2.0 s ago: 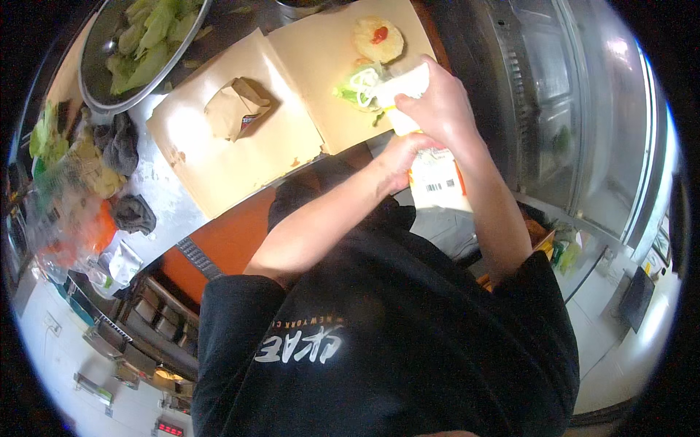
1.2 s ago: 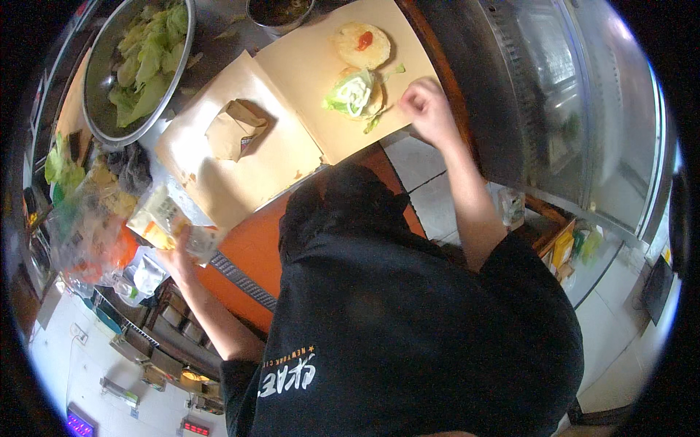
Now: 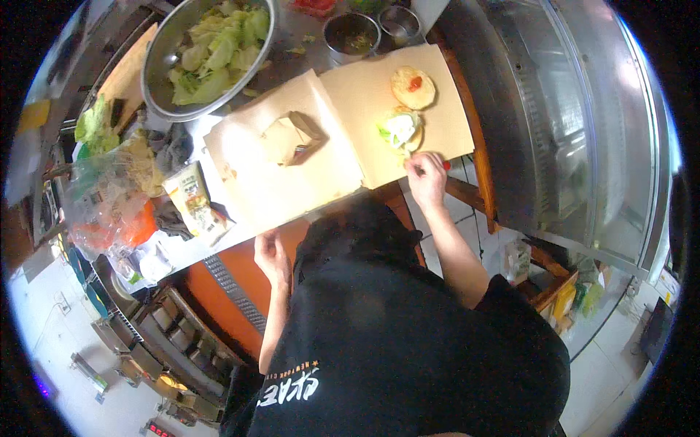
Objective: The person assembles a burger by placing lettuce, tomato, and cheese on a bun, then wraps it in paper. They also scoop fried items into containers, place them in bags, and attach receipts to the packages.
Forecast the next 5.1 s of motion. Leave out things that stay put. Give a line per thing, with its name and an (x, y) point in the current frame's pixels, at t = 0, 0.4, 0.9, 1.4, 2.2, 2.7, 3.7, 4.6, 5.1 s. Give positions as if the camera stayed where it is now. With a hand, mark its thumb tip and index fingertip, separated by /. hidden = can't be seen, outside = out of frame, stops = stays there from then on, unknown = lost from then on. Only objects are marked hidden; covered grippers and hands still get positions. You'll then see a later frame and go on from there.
lettuce scrap: (406, 157) (229, 88) hidden hidden hidden hidden hidden hidden hidden
left hand: (275, 233)/(275, 231) (269, 248)/(268, 244) (308, 287)/(306, 285) (324, 268)/(324, 266) (326, 306)/(324, 303) (325, 399)/(326, 398) (309, 399)/(311, 400) (304, 413)/(304, 410) (310, 404)/(313, 401)
right hand: (408, 162)/(414, 164) (240, 93)/(239, 79) outside outside (362, 113)/(371, 109) (295, 388)/(290, 386) (304, 420)/(301, 417) (302, 412)/(302, 413) (292, 412)/(292, 406)

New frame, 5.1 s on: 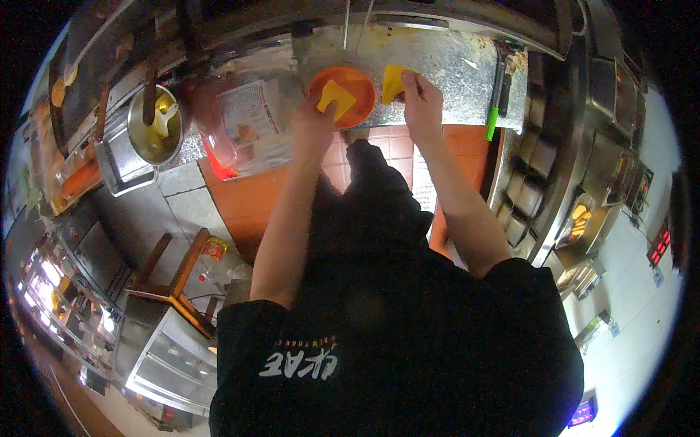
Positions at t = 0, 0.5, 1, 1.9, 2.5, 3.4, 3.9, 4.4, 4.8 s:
yellow cheese slice: (336, 99) (348, 113) (348, 113) (348, 113) (348, 113) (348, 113) (348, 113) hidden hidden
torn piece of yellow cheese: (394, 83) (332, 124) (277, 168) (254, 316) (219, 351) (234, 365) (230, 360) stops
metal grill tongs: (357, 26) outside (552, 43) (193, 291) (219, 362) (182, 303) hidden hidden hidden
burger patty: hidden outside outside (163, 268) (220, 362) hidden hidden (227, 358) (227, 358)
left hand: (330, 99)/(323, 92) (327, 116)/(330, 104) (276, 175)/(280, 166) (254, 324)/(254, 319) (223, 356)/(224, 353) (231, 368)/(230, 366) (298, 323)/(292, 320) (246, 366)/(247, 360) (231, 357)/(231, 352)
right hand: (399, 75)/(392, 79) (343, 36)/(376, 27) (545, 69)/(534, 69) (226, 274)/(222, 272) (220, 350)/(221, 346) (209, 294)/(207, 283) (350, 9)/(370, 3) (209, 306)/(211, 301) (217, 348)/(217, 344)

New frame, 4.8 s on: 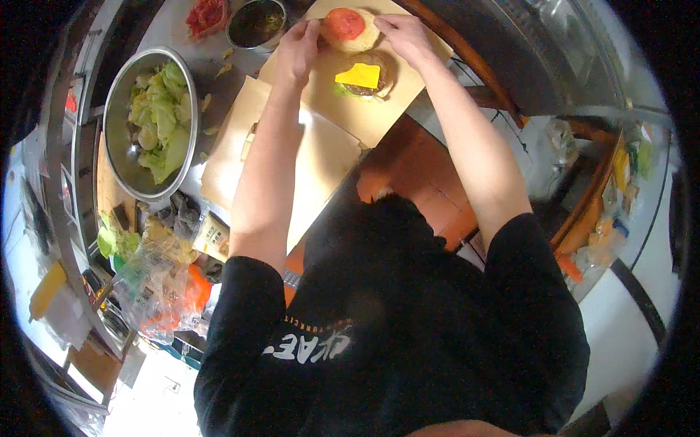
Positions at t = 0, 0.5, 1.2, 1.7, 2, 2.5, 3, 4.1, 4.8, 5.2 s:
top burger bun: (351, 29) (378, 66) (359, 47) (359, 52) (359, 52) (361, 53) hidden hidden hidden hidden
bottom bun with lettuce and mayonnaise: (359, 85) (360, 78) (362, 69) (358, 69) hidden hidden hidden hidden hidden hidden
brown wrapping paper sheet: (359, 71) (359, 71) (359, 71) (353, 58) (359, 59) (366, 56) (363, 45) (385, 59) (387, 61) (374, 51)
left hand: (316, 22)/(321, 26) (363, 100)/(347, 82) (343, 48)/(315, 47) (329, 114)/(319, 108) (350, 125)/(355, 151) (307, 73)/(311, 72) (383, 56)/(361, 30) (366, 78)/(378, 45) (379, 82)/(382, 51) (376, 87)/(382, 70)
right hand: (373, 19)/(373, 22) (394, 84)/(394, 69) (384, 39)/(383, 36) (417, 42)/(423, 33) (394, 82)/(393, 80) (425, 40)/(419, 53) (373, 45)/(361, 48) (411, 71)/(396, 49) (405, 68)/(395, 55) (402, 84)/(402, 80)

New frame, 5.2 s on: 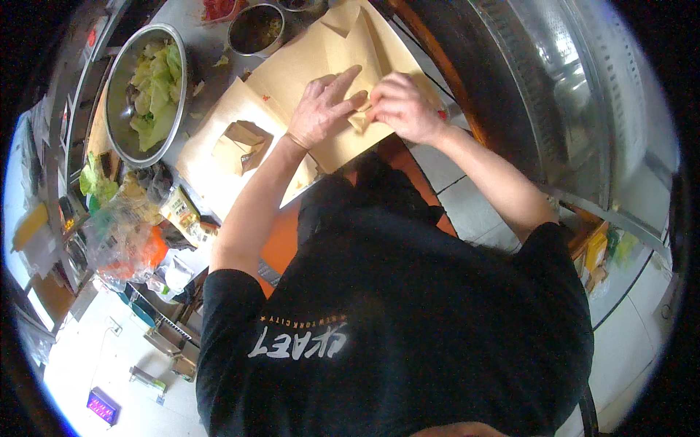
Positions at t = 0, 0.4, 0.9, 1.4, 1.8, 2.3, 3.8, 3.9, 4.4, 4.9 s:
brown wrapping paper sheet: (355, 79) (357, 66) (357, 67) (359, 68) (365, 66) (364, 68) (382, 76) (380, 77) (379, 72) (375, 77)
left hand: (351, 113)/(361, 98) (368, 92)/(356, 85) (360, 70)/(343, 45) (360, 61)/(345, 48) (360, 61)/(345, 57) (363, 63)/(346, 58) (384, 98)/(380, 62) (387, 97)/(378, 60) (384, 96)/(379, 60) (378, 100)/(381, 68)
right hand: (376, 118)/(377, 114) (367, 72)/(378, 77) (368, 67)/(366, 42) (365, 58)/(362, 42) (358, 5)/(362, 2) (350, 23)/(350, 20) unknown

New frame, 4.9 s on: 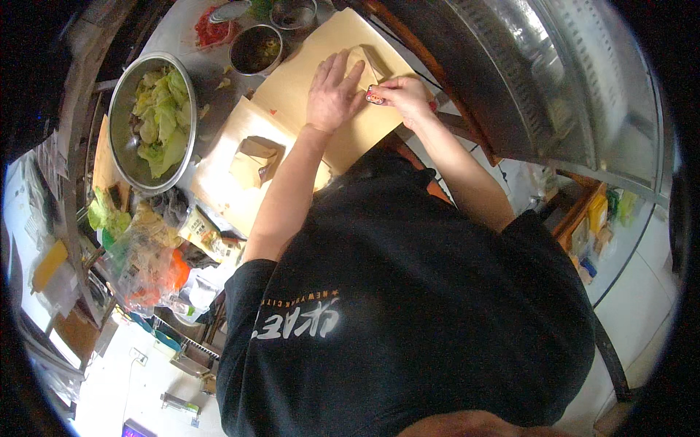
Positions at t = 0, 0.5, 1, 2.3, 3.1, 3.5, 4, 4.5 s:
left hand: (365, 92)/(363, 63) (372, 83)/(362, 52) (353, 125)/(332, 95) (315, 219)/(310, 217) (312, 340)/(311, 336) (293, 393)/(293, 388) (275, 393)/(276, 389) (275, 405)/(274, 401)
right hand: (370, 88)/(375, 88) (384, 81)/(383, 70) unknown

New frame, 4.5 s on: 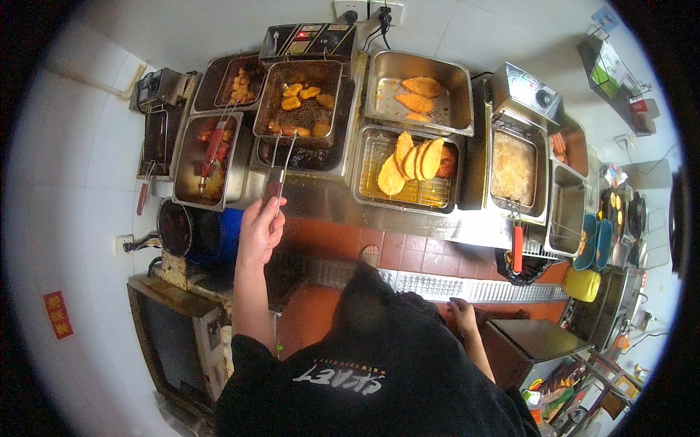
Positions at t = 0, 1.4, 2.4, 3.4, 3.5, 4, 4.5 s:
wire fryer basket with nuggets: (299, 102) hidden (277, 119) stops
red and white paper carton: hidden (603, 385) (482, 365) (531, 260) (534, 259) (540, 237) (470, 231)
left hand: (274, 198)/(283, 201) (437, 330)/(433, 327) (475, 347)/(476, 350) (526, 256)/(523, 228) (532, 250)/(530, 227) (531, 237)/(530, 217) (461, 229)/(454, 223)
right hand: (450, 303)/(449, 301) (608, 378)/(609, 380) (464, 384)/(467, 381) (534, 282)/(537, 274) (542, 272)/(542, 262) (556, 231)/(547, 217) (553, 219)/(551, 203)

